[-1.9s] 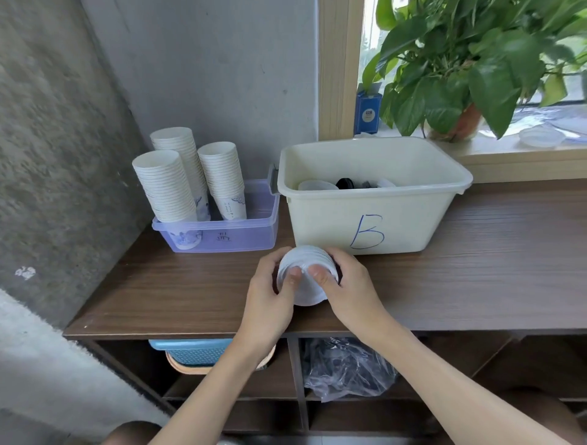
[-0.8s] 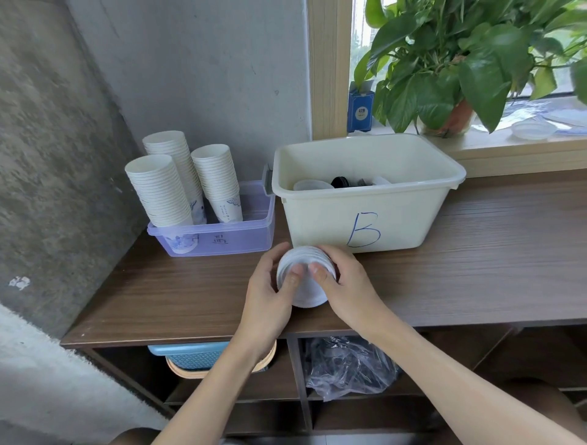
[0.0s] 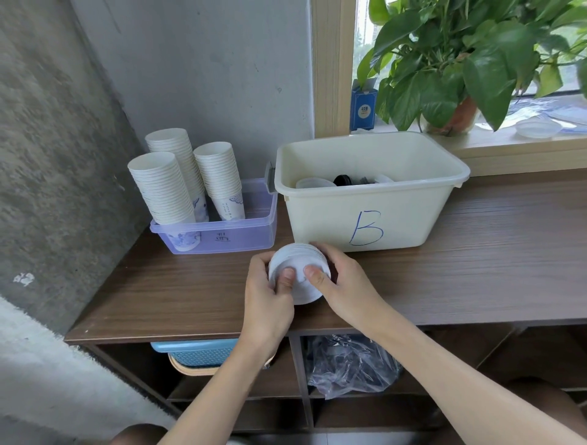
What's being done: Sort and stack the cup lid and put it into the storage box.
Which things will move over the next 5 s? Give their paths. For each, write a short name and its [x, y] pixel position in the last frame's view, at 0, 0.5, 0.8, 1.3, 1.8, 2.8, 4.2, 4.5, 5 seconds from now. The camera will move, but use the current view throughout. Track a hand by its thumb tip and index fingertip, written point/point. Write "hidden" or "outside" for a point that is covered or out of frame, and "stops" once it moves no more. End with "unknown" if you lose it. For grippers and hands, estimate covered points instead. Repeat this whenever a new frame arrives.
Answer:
stack of white cup lids: [299, 273] [311, 279] [313, 280] [321, 139] [322, 158] [261, 216] [293, 271] [296, 276] [300, 277]
white cup lid: [382, 179] [382, 179] [382, 179] [382, 179] [394, 186] [286, 177] hidden hidden hidden
left hand: [288, 268]/[287, 258] [301, 274]/[305, 262] [306, 272]/[309, 264] [310, 127]/[305, 122] [314, 147]/[310, 140] [246, 193]/[259, 174] [290, 263]/[285, 244] [290, 267]/[291, 248] [296, 270]/[296, 250]
right hand: [304, 263]/[301, 253] [315, 269]/[308, 254] [316, 267]/[308, 256] [378, 134]/[373, 125] [377, 187]/[374, 166] [302, 200]/[285, 188] [293, 266]/[289, 249] [295, 265]/[297, 251] [283, 276]/[292, 243]

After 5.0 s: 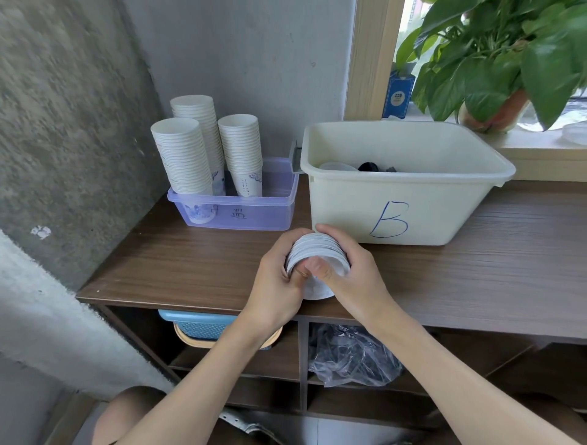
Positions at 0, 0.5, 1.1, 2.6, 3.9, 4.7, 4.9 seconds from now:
stack of white cup lids: [317, 262] [316, 266] [316, 263] [309, 257] stops
left hand: [313, 255]/[315, 234] [321, 252]/[319, 243] [314, 248]/[316, 235] [301, 249]/[304, 240] [300, 245]/[298, 237] [300, 244]/[301, 231] [301, 246]/[301, 237]
right hand: [301, 259]/[313, 226] [312, 247]/[309, 243] [321, 239]/[314, 232] [320, 237]/[309, 237] [310, 243]/[309, 233] [315, 240]/[321, 225] [313, 243]/[317, 235]

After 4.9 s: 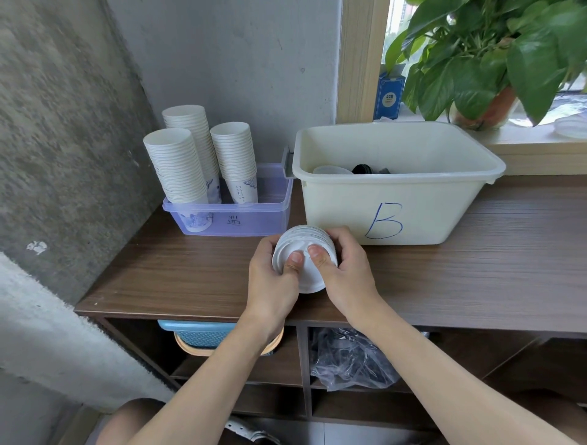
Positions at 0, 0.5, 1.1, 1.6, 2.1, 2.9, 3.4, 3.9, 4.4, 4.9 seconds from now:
stack of white cup lids: [305, 258] [302, 244] [303, 257] [306, 248] [308, 257] [310, 253] [320, 263] [328, 232] [324, 119] [329, 132]
left hand: [296, 251]/[296, 241] [300, 246]/[285, 230] [297, 249]/[299, 241] [306, 247]/[291, 219] [297, 240]/[304, 231] [296, 247]/[302, 235] [312, 247]/[313, 240] [339, 223]/[332, 207] [331, 113]/[325, 107] [333, 126]/[328, 117]
right hand: [308, 247]/[312, 239] [310, 238]/[307, 226] [308, 247]/[304, 243] [310, 249]/[315, 225] [310, 245]/[311, 231] [309, 244]/[311, 226] [323, 240]/[323, 243] [337, 196]/[332, 207] [375, 97]/[357, 115] [366, 175]/[364, 175]

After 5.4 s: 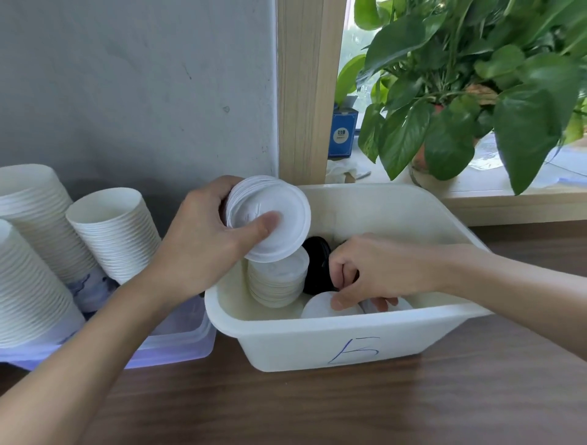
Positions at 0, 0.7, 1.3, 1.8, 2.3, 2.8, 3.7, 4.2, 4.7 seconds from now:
stack of white cup lids: [269, 218] [250, 198] outside outside outside outside outside outside outside
white cup lid: [330, 307] [338, 231] outside outside hidden hidden hidden hidden hidden
left hand: [277, 214]/[268, 193] [256, 190]/[241, 163] [141, 438]/[175, 390] outside/[199, 428] outside/[209, 420] outside/[216, 401] outside/[216, 420] outside/[221, 423] outside/[203, 388]
right hand: [330, 302]/[345, 289] [347, 246]/[358, 240] outside outside outside/[237, 394] outside/[247, 392] outside/[233, 416] outside outside/[225, 383]

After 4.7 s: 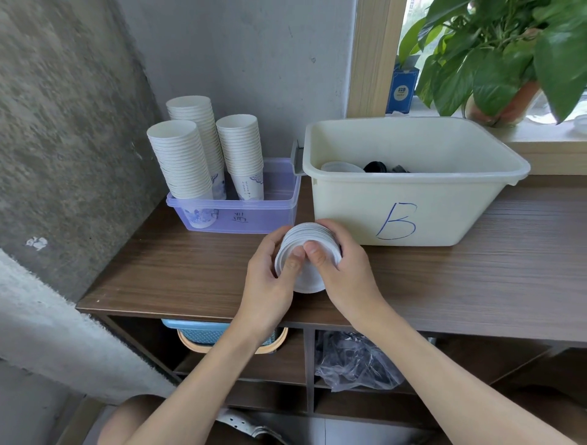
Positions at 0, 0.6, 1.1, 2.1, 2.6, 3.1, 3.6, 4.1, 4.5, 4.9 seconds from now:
stack of white cup lids: [307, 256] [304, 256] [304, 256] [304, 253] [298, 246] [303, 252] [307, 253] [305, 250] [308, 253] [296, 253]
left hand: [302, 247]/[295, 227] [294, 249]/[299, 233] [297, 243]/[302, 234] [304, 251]/[296, 229] [297, 244]/[287, 230] [295, 245]/[294, 227] [307, 252]/[298, 220] [296, 247]/[295, 220] [299, 250]/[300, 223] [293, 240]/[289, 227]
right hand: [305, 244]/[309, 223] [296, 248]/[306, 228] [298, 247]/[305, 229] [305, 254]/[309, 224] [305, 246]/[305, 222] [309, 251]/[311, 221] [311, 254]/[314, 223] [309, 247]/[315, 224] [312, 250]/[320, 239] [298, 246]/[301, 228]

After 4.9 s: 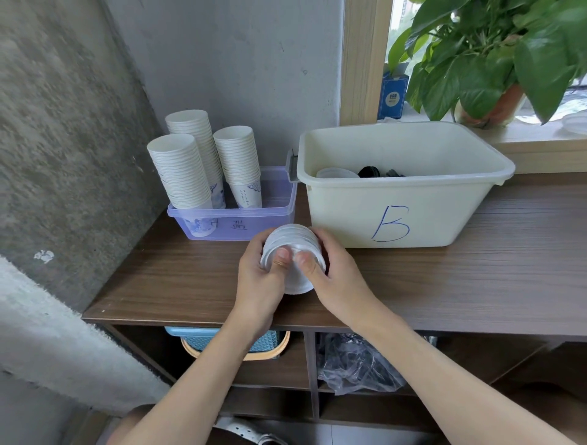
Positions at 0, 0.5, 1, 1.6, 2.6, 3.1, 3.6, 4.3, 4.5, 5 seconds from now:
stack of white cup lids: [293, 258] [299, 256] [296, 258] [304, 256] [303, 253] [308, 253] [338, 130] [346, 139] stops
left hand: [289, 245]/[286, 233] [290, 243]/[293, 234] [288, 248]/[291, 232] [291, 251]/[293, 231] [293, 250]/[295, 231] [302, 244]/[298, 232] [349, 133]/[349, 108] [349, 140]/[345, 122] [353, 141]/[349, 124] [352, 141]/[351, 126]
right hand: [295, 251]/[297, 233] [303, 249]/[305, 235] [301, 251]/[301, 231] [312, 252]/[305, 235] [309, 252]/[309, 229] [311, 249]/[311, 228] [346, 117]/[344, 106] [386, 175]/[380, 178] [402, 190]/[390, 196] [414, 200]/[393, 207]

